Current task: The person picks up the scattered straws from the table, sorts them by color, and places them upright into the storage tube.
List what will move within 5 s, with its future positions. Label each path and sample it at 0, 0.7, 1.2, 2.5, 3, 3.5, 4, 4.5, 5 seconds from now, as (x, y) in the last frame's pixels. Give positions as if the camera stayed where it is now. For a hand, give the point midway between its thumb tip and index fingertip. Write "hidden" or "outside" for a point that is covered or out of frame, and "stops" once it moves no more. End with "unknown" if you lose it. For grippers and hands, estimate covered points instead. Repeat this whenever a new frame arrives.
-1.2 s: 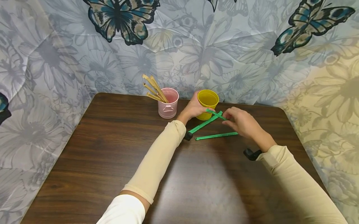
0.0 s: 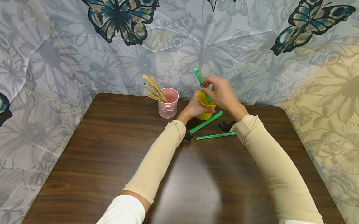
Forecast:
green wrapped straw: (204, 86) (200, 96) stops
green wrapped straw: (220, 135) (220, 135) (220, 135) (222, 138) (226, 134) (234, 123) (228, 103) (219, 94) (207, 94)
right hand: (207, 89) (206, 94) (212, 105) (217, 141) (220, 136) (225, 121) (226, 100) (218, 86) (208, 91)

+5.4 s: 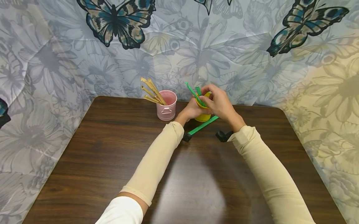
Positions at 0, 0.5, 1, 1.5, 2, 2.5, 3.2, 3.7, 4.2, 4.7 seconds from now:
green wrapped straw: (205, 125) (205, 125) (205, 125) (207, 131) (211, 135) (217, 137) (223, 117) (215, 98) (207, 91) (202, 100)
right hand: (205, 96) (210, 109) (206, 131) (207, 134) (209, 137) (216, 138) (223, 117) (218, 97) (207, 88) (203, 98)

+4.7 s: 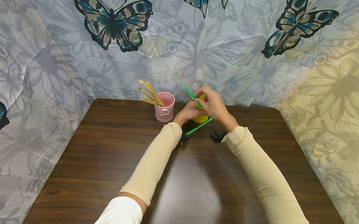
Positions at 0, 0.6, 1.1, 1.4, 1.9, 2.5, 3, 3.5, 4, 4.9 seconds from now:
green wrapped straw: (202, 125) (202, 125) (202, 125) (202, 125) (202, 125) (203, 125) (207, 130) (208, 133) (218, 139) (222, 114)
right hand: (200, 99) (201, 99) (211, 108) (215, 119) (203, 131) (200, 131) (200, 134) (204, 137) (211, 139) (222, 111)

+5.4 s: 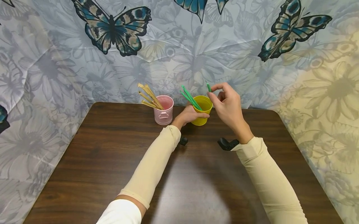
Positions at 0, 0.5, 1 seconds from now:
green wrapped straw: (213, 100) (199, 101) (197, 104)
right hand: (214, 92) (201, 95) (202, 103)

